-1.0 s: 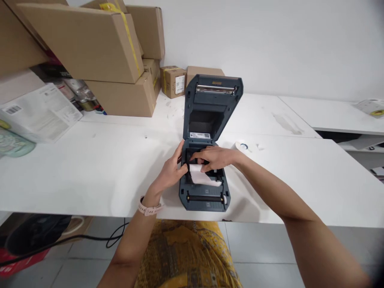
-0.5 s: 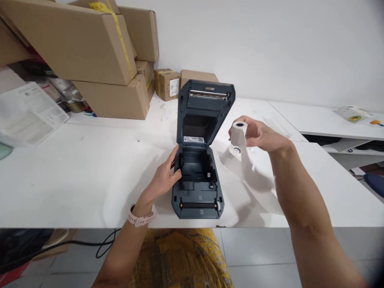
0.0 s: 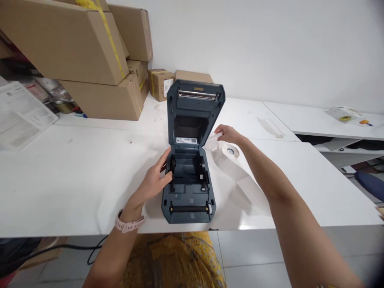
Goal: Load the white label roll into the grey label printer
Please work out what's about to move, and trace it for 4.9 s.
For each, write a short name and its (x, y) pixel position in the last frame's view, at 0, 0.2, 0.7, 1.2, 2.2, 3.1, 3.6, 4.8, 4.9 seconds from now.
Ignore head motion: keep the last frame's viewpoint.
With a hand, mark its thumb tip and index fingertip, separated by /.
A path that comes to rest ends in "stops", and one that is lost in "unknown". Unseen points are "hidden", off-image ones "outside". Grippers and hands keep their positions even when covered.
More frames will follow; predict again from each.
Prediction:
grey label printer lid: (194, 113) (194, 113) (194, 113) (194, 113) (194, 113) (194, 113) (196, 154) (189, 162) (189, 165)
large white label roll: (227, 155) (227, 155) (227, 157) (207, 168) (187, 172) (188, 169) stops
small white paper roll: (213, 139) (210, 139) hidden hidden hidden hidden hidden (203, 134) (203, 134)
right hand: (214, 140)/(216, 134) (215, 142)/(212, 136) (227, 165)/(220, 154) (200, 188)/(190, 161) (182, 188)/(179, 161) (193, 258)/(186, 249) (242, 242)/(228, 235) (176, 201)/(170, 166) (183, 194)/(174, 164)

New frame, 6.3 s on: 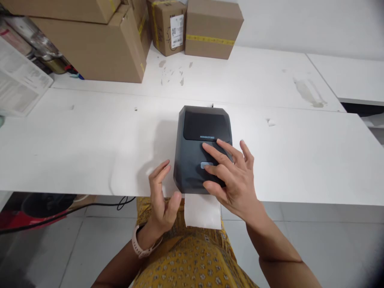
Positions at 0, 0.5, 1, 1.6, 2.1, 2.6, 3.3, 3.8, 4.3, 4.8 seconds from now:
grey label printer lid: (204, 149) (205, 150) (219, 129) (213, 56) stops
large white label roll: (201, 140) (201, 140) (201, 140) (201, 140) (198, 136) (256, 138) (245, 127) stops
small white paper roll: hidden hidden hidden hidden hidden hidden hidden hidden (315, 222) (196, 152)
left hand: (177, 190)/(169, 166) (191, 192)/(171, 160) (158, 148)/(171, 131) (185, 142)/(179, 121) (184, 146)/(179, 120) stops
right hand: (201, 182)/(204, 174) (228, 192)/(233, 163) (260, 168)/(267, 96) outside (193, 146)/(190, 127) (248, 157)/(237, 105) (252, 94)/(245, 98) (229, 83)/(228, 76) (301, 186)/(227, 149) (202, 153)/(189, 146)

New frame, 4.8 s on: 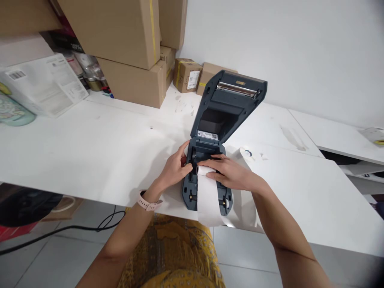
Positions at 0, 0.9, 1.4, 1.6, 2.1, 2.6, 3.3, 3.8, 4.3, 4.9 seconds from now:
grey label printer lid: (226, 106) (226, 106) (226, 106) (226, 106) (226, 106) (226, 106) (226, 106) (226, 106) (226, 106) (234, 125)
left hand: (191, 164)/(190, 140) (201, 165)/(190, 140) (201, 165)/(191, 140) (201, 165)/(192, 140) (200, 166)/(191, 140) (199, 166)/(193, 139) (201, 166)/(193, 140) (202, 167)/(193, 140) (201, 167)/(192, 139) (181, 146)/(183, 137)
right hand: (207, 173)/(196, 165) (205, 170)/(199, 170) (207, 174)/(197, 167) (206, 181)/(196, 167) (204, 189)/(203, 179) (207, 192)/(201, 178) (207, 193)/(200, 178) (206, 196)/(200, 178) (255, 136)/(255, 111) (302, 118)/(253, 109)

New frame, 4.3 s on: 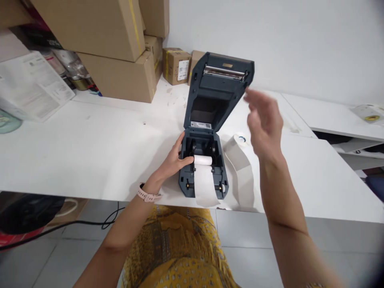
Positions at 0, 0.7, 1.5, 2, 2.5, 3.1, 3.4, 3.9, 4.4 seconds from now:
grey label printer lid: (217, 91) (224, 110) (206, 159) (206, 160) (206, 160) (206, 160) (206, 160) (211, 157) (218, 100)
left hand: (196, 157)/(185, 131) (175, 137)/(177, 129) (201, 168)/(187, 142) (208, 208)/(206, 235) (217, 207)/(217, 233) (192, 188)/(175, 150) (201, 195)/(181, 158) (192, 186)/(184, 152) (189, 144)/(182, 131)
right hand: (244, 118)/(242, 93) (286, 94)/(240, 91) (222, 180)/(230, 157) (223, 180)/(228, 157) (222, 180)/(228, 158) (210, 186)/(207, 168) (203, 184)/(204, 169) (240, 195)/(238, 158) (266, 64)/(259, 40)

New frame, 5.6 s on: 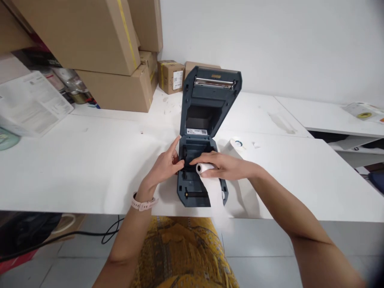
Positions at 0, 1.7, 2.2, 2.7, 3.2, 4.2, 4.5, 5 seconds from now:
grey label printer lid: (208, 102) (208, 102) (208, 102) (208, 102) (208, 102) (214, 112) (204, 167) (205, 164)
large white label roll: (235, 149) (272, 134) (200, 156) (200, 160) stops
small white paper roll: (205, 168) (251, 152) stops
left hand: (183, 161)/(179, 136) (187, 162)/(184, 139) (185, 163)/(181, 139) (185, 163)/(181, 138) (187, 161)/(182, 139) (169, 139)/(170, 135) (179, 152)/(177, 138) (224, 197)/(218, 165)
right hand: (202, 175)/(190, 166) (266, 129)/(243, 122) (200, 170)/(191, 151) (189, 170)/(186, 156) (205, 148)/(196, 149) (262, 103)/(229, 88) (227, 180)/(216, 181) (222, 185)/(227, 154)

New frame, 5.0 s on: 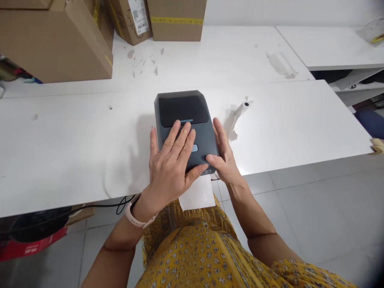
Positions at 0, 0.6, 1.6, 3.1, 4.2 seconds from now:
grey label printer lid: (186, 134) (187, 136) (187, 136) (181, 44) (173, 30)
right hand: (206, 155)/(213, 117) (208, 154)/(217, 119) (206, 154)/(207, 132) (199, 42)/outside (179, 143)/(167, 120)

